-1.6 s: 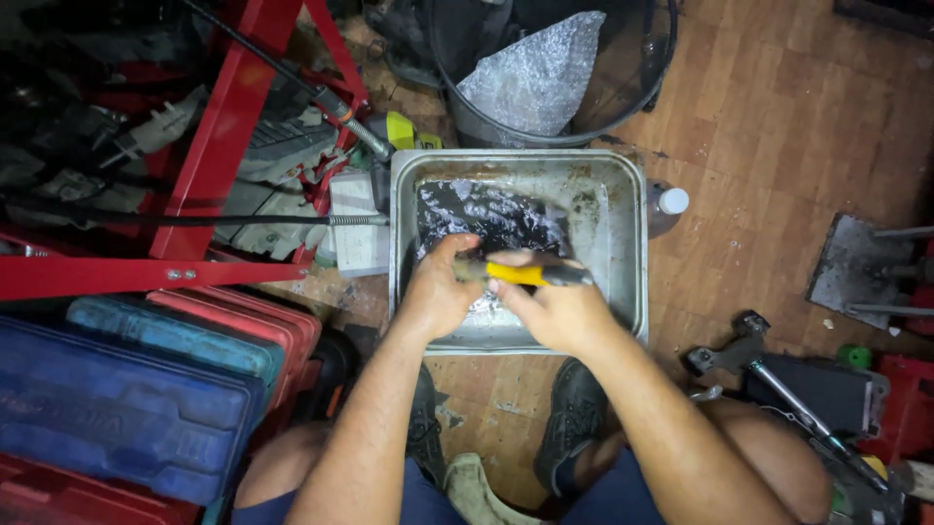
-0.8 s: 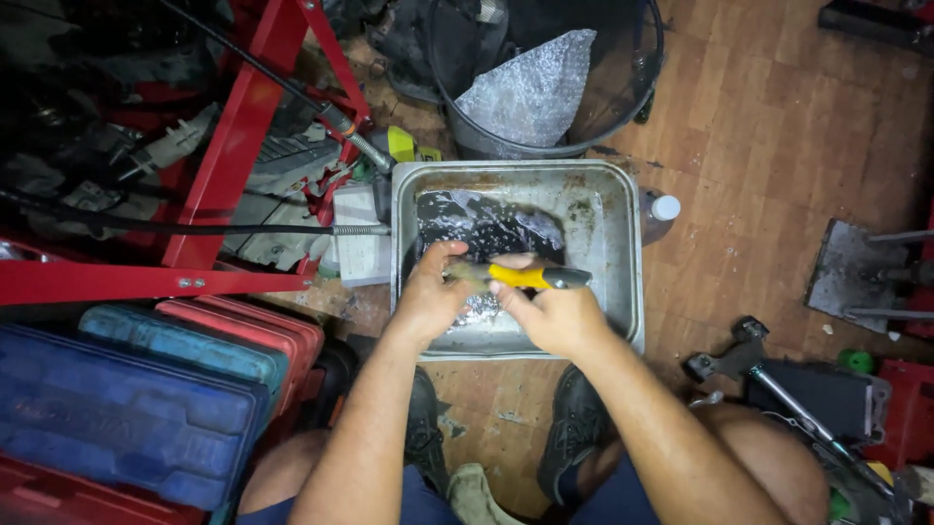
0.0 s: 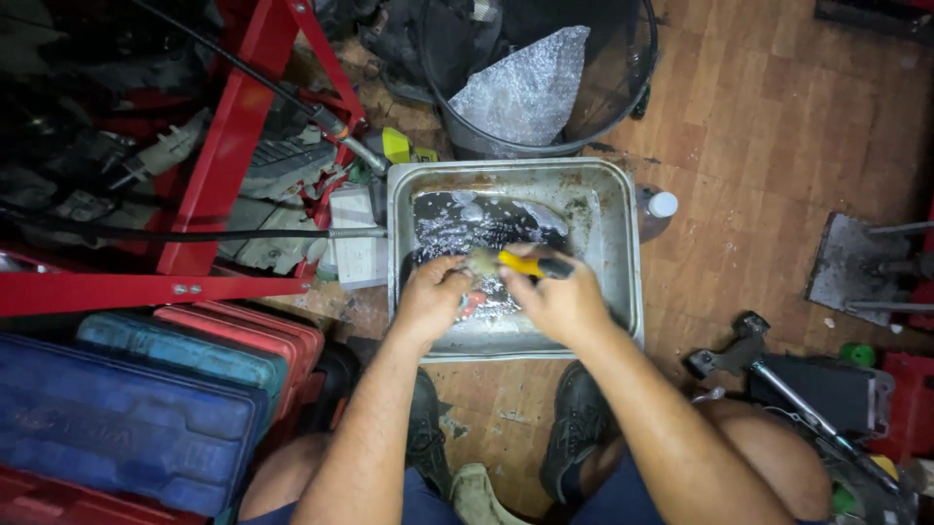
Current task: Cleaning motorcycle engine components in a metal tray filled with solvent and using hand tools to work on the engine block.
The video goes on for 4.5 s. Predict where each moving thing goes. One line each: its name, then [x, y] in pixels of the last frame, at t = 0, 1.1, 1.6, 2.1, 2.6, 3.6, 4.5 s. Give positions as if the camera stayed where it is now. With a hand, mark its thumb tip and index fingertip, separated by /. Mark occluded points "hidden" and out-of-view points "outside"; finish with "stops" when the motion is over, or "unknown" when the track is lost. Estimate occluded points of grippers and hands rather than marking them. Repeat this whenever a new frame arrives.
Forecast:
yellow and black handled brush: [520, 264] [524, 263] [509, 288] [510, 275] [518, 270] [505, 282] [506, 272]
left hand: [480, 279]/[482, 268] [483, 293]/[469, 285] [482, 294]/[473, 268] [469, 287]/[473, 266] [458, 291]/[468, 278] [482, 304]/[473, 282] [473, 294]/[466, 268]
right hand: [503, 272]/[510, 258] [525, 278]/[532, 272] [484, 296]/[479, 277] [481, 284]/[478, 264] [493, 281]/[498, 275] [478, 287]/[486, 281] [485, 280]/[486, 268]

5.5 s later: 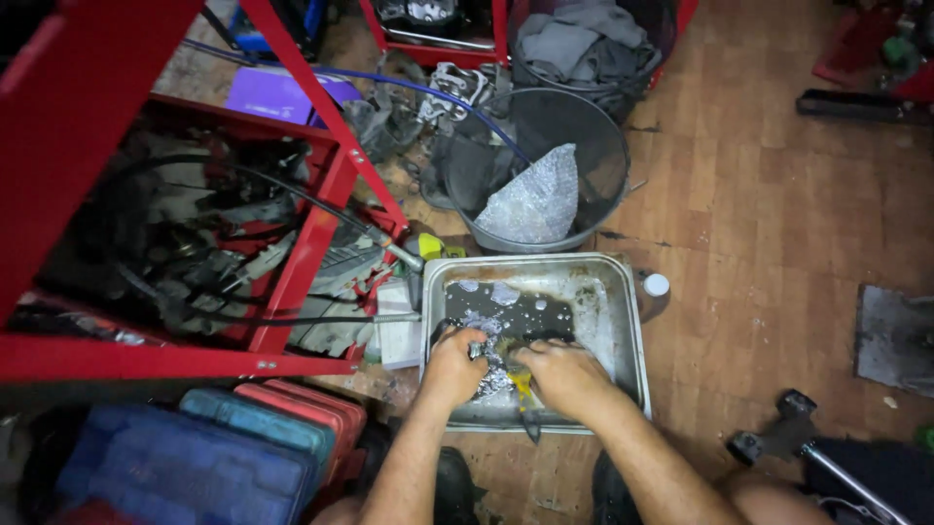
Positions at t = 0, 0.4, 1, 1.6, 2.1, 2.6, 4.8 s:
yellow and black handled brush: [522, 388] [527, 422] stops
air blow gun with green trigger and blue hose: hidden [635, 263] hidden hidden [617, 216] [751, 168] outside
left hand: [483, 362]/[484, 342] [499, 373]/[495, 341] [505, 395]/[507, 360] [472, 356]/[484, 363] [472, 314]/[479, 314] [505, 363]/[504, 337] [654, 372]/[622, 337]
right hand: [532, 382]/[518, 362] [548, 358]/[544, 313] [687, 211]/[691, 190] [570, 192]/[571, 181] [625, 224]/[635, 188] [734, 182]/[767, 152] outside

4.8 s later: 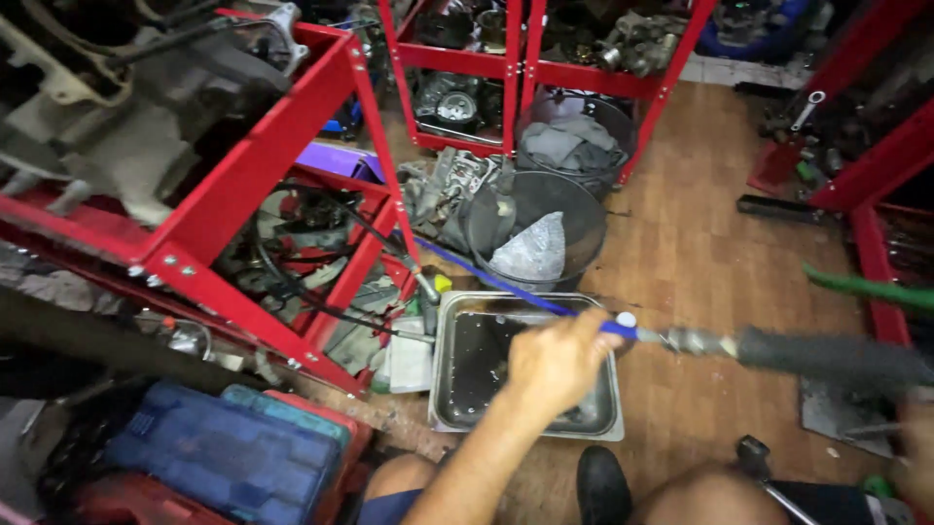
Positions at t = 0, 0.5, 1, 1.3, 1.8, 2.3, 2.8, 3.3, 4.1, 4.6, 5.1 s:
small shiny metal ring: hidden [498, 315] [369, 345] [331, 359] [292, 390] [282, 396] [296, 391] [294, 389] [299, 388] [292, 387] [298, 392]
air blow gun with green trigger and blue hose: [861, 354] [810, 330] [632, 316] [471, 414] [413, 422] [399, 412] [387, 408] [391, 413] [402, 393] [388, 397] [385, 407]
left hand: [621, 340]/[600, 322] [507, 320]/[503, 299] [352, 324]/[368, 329] [316, 342]/[324, 344] [281, 380]/[283, 379] [267, 381]/[277, 380] [282, 376]/[297, 371] [282, 371]/[292, 366] [279, 370]/[289, 366] [273, 369]/[292, 368] [284, 371]/[298, 367]
right hand: [872, 386]/[856, 380] [768, 333]/[766, 322] [555, 377]/[532, 346] [485, 427]/[447, 395] [427, 440]/[414, 407] [401, 432]/[410, 404] [391, 429]/[396, 404] [389, 428]/[387, 401] [403, 418]/[398, 379] [395, 417]/[397, 392] [388, 422]/[393, 397]

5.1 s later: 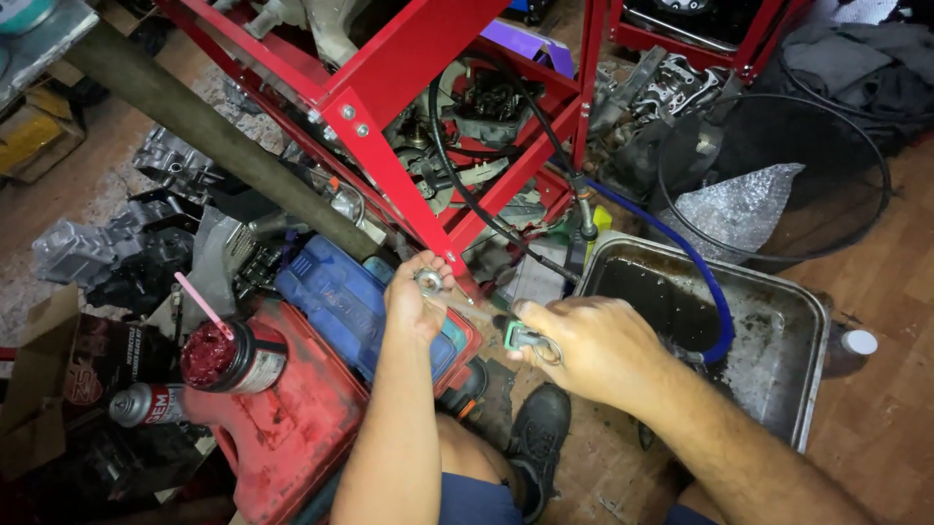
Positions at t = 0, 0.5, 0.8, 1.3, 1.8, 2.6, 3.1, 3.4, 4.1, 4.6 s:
small shiny metal ring: [428, 280] [419, 273] [407, 270] [423, 270] [429, 266] stops
air blow gun with green trigger and blue hose: [518, 334] [532, 320] [537, 336] [536, 319] [537, 317] [529, 325] [548, 320] [553, 318] [554, 313] [567, 306]
left hand: [420, 256]/[432, 256] [406, 247]/[420, 256] [387, 247]/[406, 250] [406, 247]/[421, 245] [418, 247]/[421, 241] [431, 247]/[428, 250] [415, 251]/[433, 257] [428, 256]/[434, 249] stops
right hand: [517, 351]/[529, 327] [528, 344]/[542, 319] [531, 355]/[551, 332] [531, 343]/[540, 309] [534, 340]/[546, 309] [532, 347]/[536, 314] [546, 346]/[544, 302] [552, 346]/[548, 298] [558, 345]/[548, 294] [557, 337]/[557, 287]

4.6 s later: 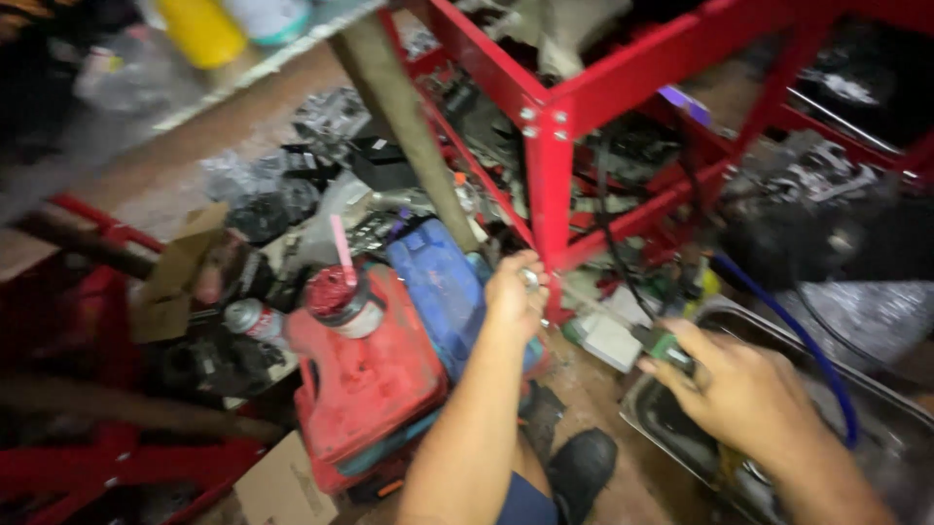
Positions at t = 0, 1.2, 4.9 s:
small shiny metal ring: [528, 277] [526, 272] [469, 333]
air blow gun with green trigger and blue hose: [668, 347] [656, 339] outside
left hand: [526, 259]/[533, 253] [523, 254]/[537, 250] [577, 398]/[587, 350]
right hand: [650, 374]/[662, 326] [643, 358]/[651, 315] outside

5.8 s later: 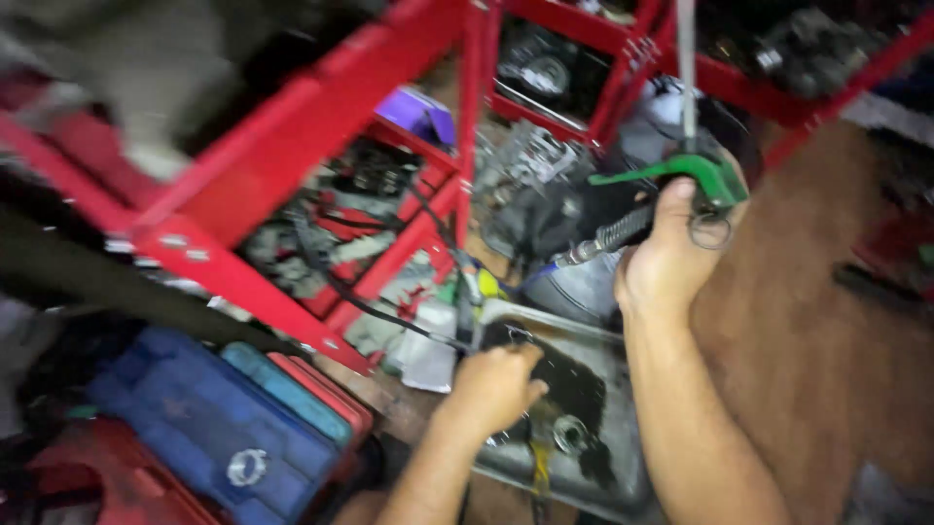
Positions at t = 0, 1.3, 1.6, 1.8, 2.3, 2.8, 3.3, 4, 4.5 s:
yellow and black handled brush: [541, 464] [541, 464] [541, 464] [541, 464] [541, 464] [541, 464] [541, 464] [556, 474] [643, 435]
air blow gun with green trigger and blue hose: [683, 182] hidden outside outside outside outside hidden hidden hidden
left hand: [542, 388]/[532, 359] [519, 384]/[508, 351] [509, 381]/[497, 347] [514, 382]/[504, 342] [526, 391]/[518, 344] [537, 392]/[532, 347] [516, 402]/[512, 363] [553, 435]/[562, 421] [585, 471]/[587, 416]

